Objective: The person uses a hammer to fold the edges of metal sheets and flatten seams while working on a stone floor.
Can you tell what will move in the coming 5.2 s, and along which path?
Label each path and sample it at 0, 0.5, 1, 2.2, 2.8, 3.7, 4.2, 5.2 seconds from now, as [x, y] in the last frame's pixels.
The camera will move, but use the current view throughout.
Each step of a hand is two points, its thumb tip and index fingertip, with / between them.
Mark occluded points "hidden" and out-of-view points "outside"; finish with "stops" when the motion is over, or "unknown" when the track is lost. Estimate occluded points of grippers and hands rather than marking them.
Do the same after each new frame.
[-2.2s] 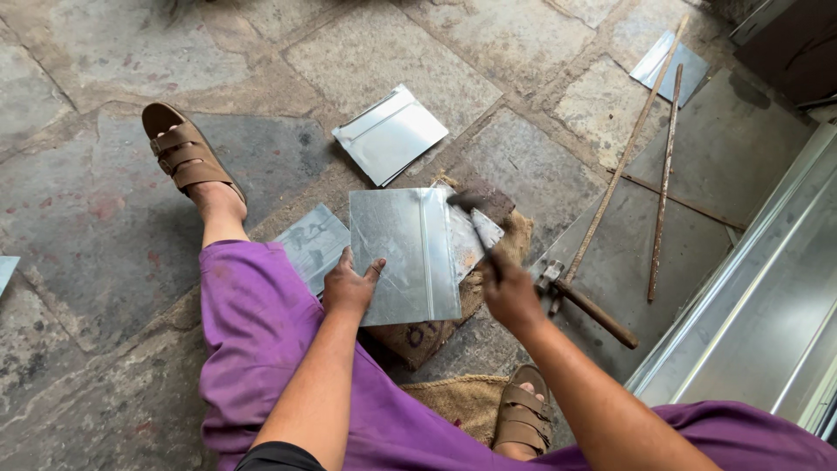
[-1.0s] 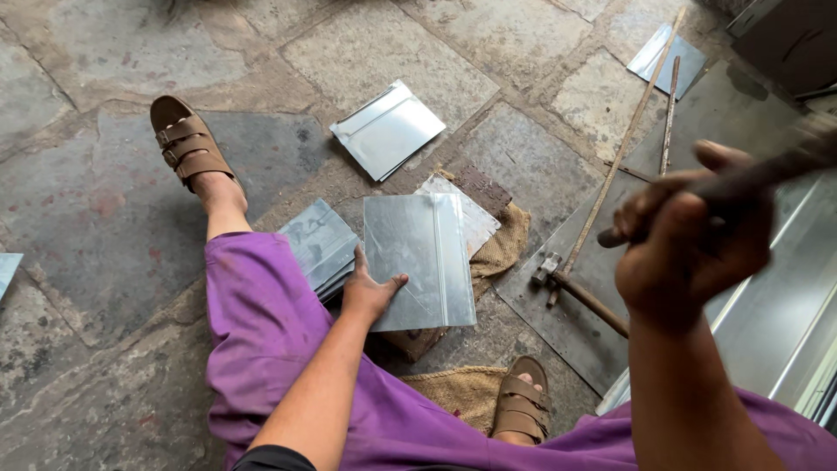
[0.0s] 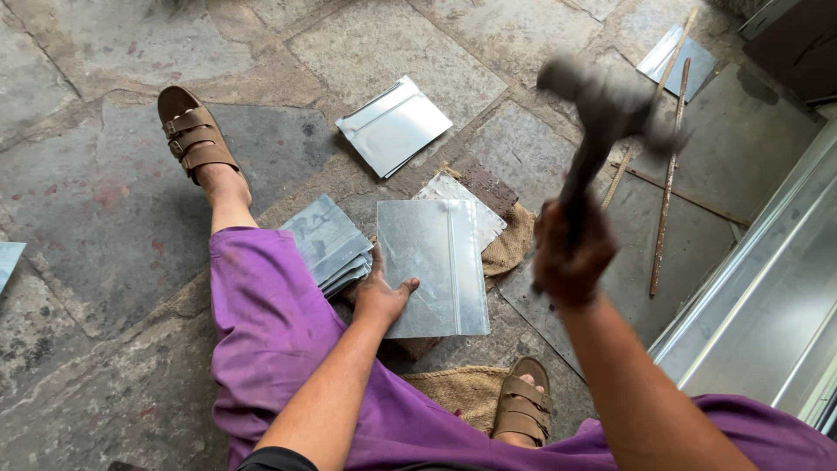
ball-peen hammer with dark handle: [591, 154] [551, 141] [504, 185] [474, 223] [488, 223] [575, 183] [548, 165] [483, 231]
seamed galvanized metal sheet: [432, 268] [431, 268] [430, 266] [432, 253] [431, 247] [431, 237] [432, 235] [430, 225]
left hand: [418, 282]/[370, 244] [415, 281]/[368, 242] [415, 278]/[368, 241] [417, 265]/[370, 234] [416, 256]/[371, 227] [415, 247]/[372, 221] [415, 244]/[373, 219] [413, 232]/[372, 209]
right hand: [554, 216]/[558, 194] [550, 200]/[549, 182] [515, 227]/[509, 227] [492, 260]/[496, 245] [501, 260]/[508, 242] [542, 246]/[556, 213] [541, 238]/[550, 206] [496, 272]/[500, 255]

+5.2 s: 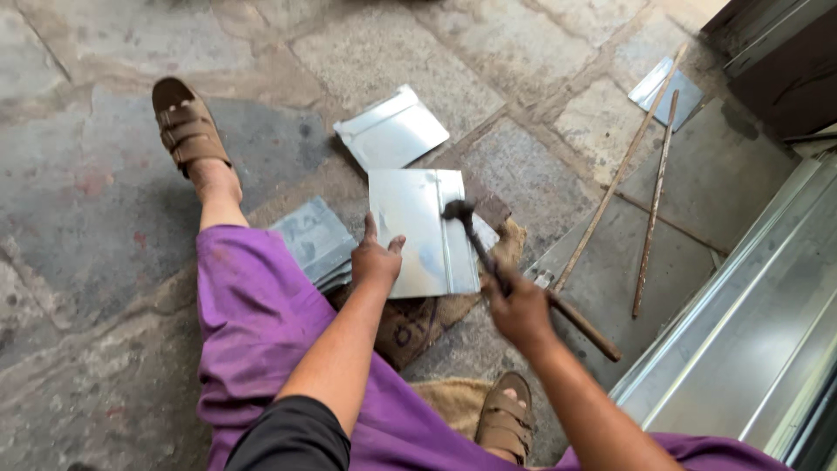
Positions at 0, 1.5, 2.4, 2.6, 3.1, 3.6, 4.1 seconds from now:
ball-peen hammer with dark handle: [475, 241] [586, 199] [470, 266] [504, 216] [476, 241] [470, 272] [483, 267]
seamed galvanized metal sheet: [422, 233] [418, 221] [411, 214] [407, 209] [404, 207] [401, 206] [396, 204]
left hand: [404, 238]/[366, 213] [399, 225]/[362, 205] [393, 215]/[355, 196] [386, 213]/[347, 202] [382, 210]/[354, 210] [381, 208]/[355, 209] [370, 208]/[347, 206]
right hand: [486, 282]/[490, 265] [551, 260]/[560, 234] [477, 297]/[484, 278] [510, 271]/[515, 250] [489, 284]/[492, 268] [481, 305]/[488, 290] [493, 303]/[493, 297]

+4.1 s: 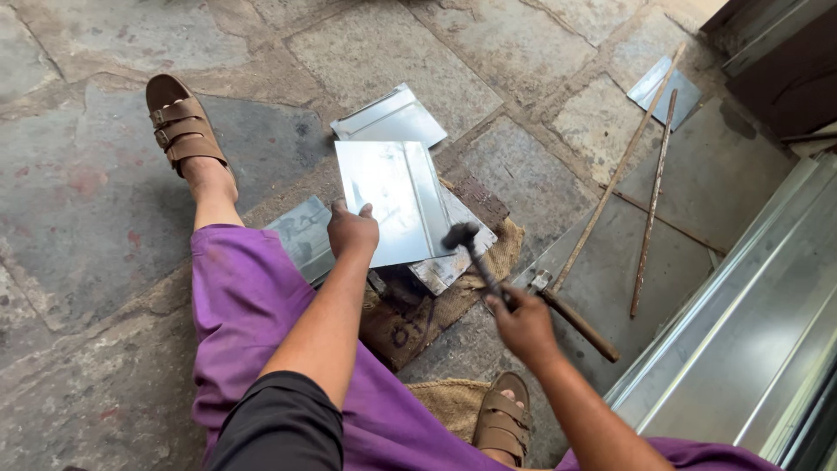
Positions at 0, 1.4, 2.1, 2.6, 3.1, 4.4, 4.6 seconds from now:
ball-peen hammer with dark handle: [480, 266] [571, 188] [471, 235] [509, 225] [550, 192] [466, 243] [512, 177]
seamed galvanized metal sheet: [392, 203] [412, 277] [410, 287] [410, 286] [410, 287] [412, 279] [414, 276]
left hand: [366, 206]/[344, 204] [387, 285]/[348, 262] [387, 291]/[352, 256] [386, 289]/[350, 255] [386, 289]/[350, 257] [389, 282]/[351, 256] [392, 284]/[352, 251]
right hand: [489, 302]/[489, 296] [559, 228]/[561, 223] [472, 252]/[473, 251] [499, 243]/[501, 234] [529, 227]/[534, 206] [474, 272]/[479, 248] [521, 232]/[538, 200]

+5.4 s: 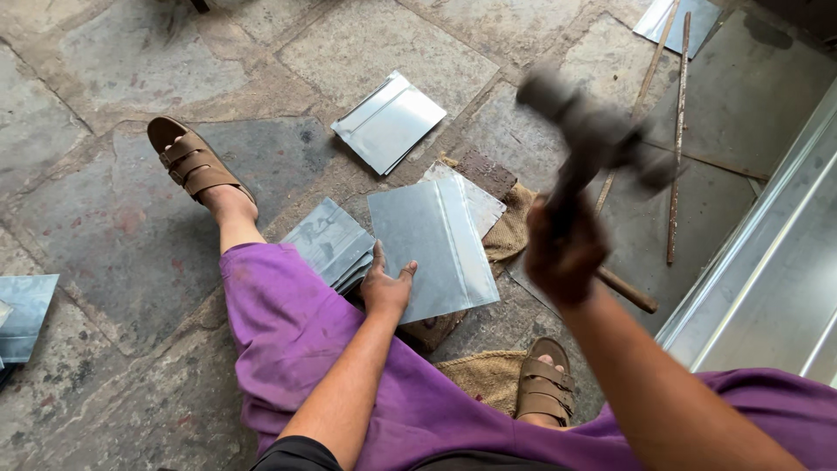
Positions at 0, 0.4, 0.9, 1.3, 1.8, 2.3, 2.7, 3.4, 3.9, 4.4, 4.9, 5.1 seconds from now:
ball-peen hammer with dark handle: [579, 167] [509, 143] [494, 201] [505, 222] [556, 168] [509, 151] [469, 220] [498, 187] [481, 220] [475, 254] [493, 242] [489, 239]
seamed galvanized metal sheet: [433, 250] [430, 246] [428, 241] [426, 238] [424, 233] [423, 230] [422, 225] [418, 216] [414, 211] [407, 209] [388, 223] [366, 237]
left hand: [415, 266]/[374, 242] [413, 261]/[372, 240] [411, 257]/[369, 237] [410, 254]/[368, 233] [407, 248]/[363, 229] [405, 242]/[361, 225] [405, 235]/[361, 216] [401, 223]/[354, 210] [398, 219]/[354, 204] [390, 218]/[348, 205] [353, 226]/[354, 237] [323, 234]/[337, 241]
right hand: [535, 211]/[548, 189] [524, 198]/[530, 171] [501, 227]/[500, 214] [498, 239]/[497, 218] [532, 220]/[545, 188] [521, 210]/[535, 175] [491, 252]/[493, 234] [509, 229]/[511, 209] [502, 254]/[504, 244] [490, 277]/[495, 263] [500, 259]/[501, 245] [482, 251]/[489, 247]

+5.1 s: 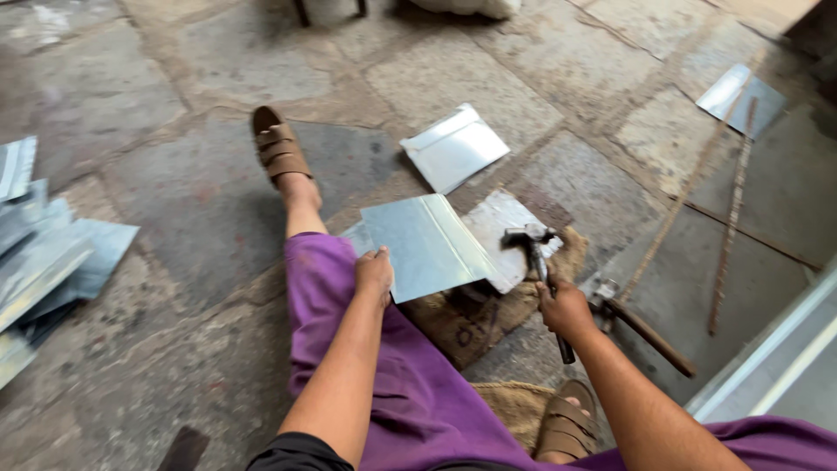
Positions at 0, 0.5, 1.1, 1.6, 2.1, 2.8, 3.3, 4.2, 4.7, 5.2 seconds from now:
ball-peen hammer with dark handle: [541, 270] [520, 255] [523, 262] stops
seamed galvanized metal sheet: [425, 246] [319, 260] outside outside outside outside hidden hidden hidden hidden
seamed metal sheet with marker writing: [354, 239] [354, 239] [354, 239] [354, 239] [376, 241] [405, 210] [446, 247] [571, 245] [595, 226] [594, 252]
left hand: [387, 235]/[396, 244] [259, 262]/[270, 275] [148, 307]/[163, 313] [399, 254]/[392, 258] [370, 275]/[371, 272] [401, 234]/[390, 231] [443, 262]/[431, 257] [556, 250]/[548, 230] [604, 230]/[594, 228] [602, 254]/[597, 251]
right hand: [533, 280]/[539, 279] [507, 269]/[541, 249] [493, 265]/[524, 231] [595, 280]/[623, 252] [618, 267]/[639, 241] [654, 249]/[662, 217] [658, 218]/[653, 171] [628, 290]/[623, 247] [782, 389]/[782, 352] [652, 365]/[630, 332]

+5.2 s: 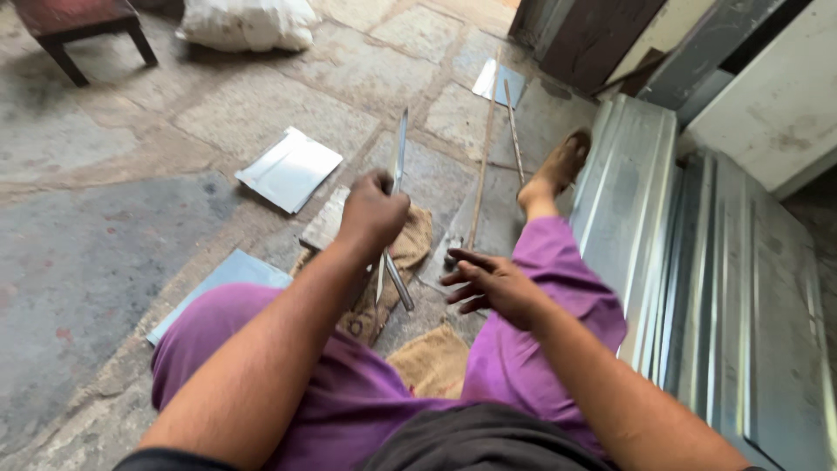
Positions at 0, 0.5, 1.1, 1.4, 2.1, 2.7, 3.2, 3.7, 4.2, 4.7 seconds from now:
ball-peen hammer with dark handle: [395, 279] [395, 279] [386, 258] [382, 250] [412, 186] [392, 219] [416, 225] [540, 140] [459, 107] [397, 232]
seamed metal sheet with marker writing: [395, 196] [397, 220] [366, 249] [313, 237] [303, 249] [314, 251] [317, 255] [317, 243] stops
left hand: [404, 197]/[400, 197] [419, 246]/[418, 240] [347, 231]/[311, 227] [292, 212]/[260, 218] [302, 250]/[255, 204] [315, 260]/[283, 205] [313, 271]/[284, 213] [312, 265]/[287, 206] [315, 262]/[284, 209] [319, 255]/[283, 208]
right hand: [465, 263]/[451, 252] [416, 225]/[397, 239] [401, 236]/[385, 248] [385, 239]/[385, 249] [415, 231]/[418, 230] [411, 257]/[411, 248] [409, 252]/[411, 247] [506, 149]/[512, 146] [441, 177]/[443, 178] [414, 270]/[415, 263]

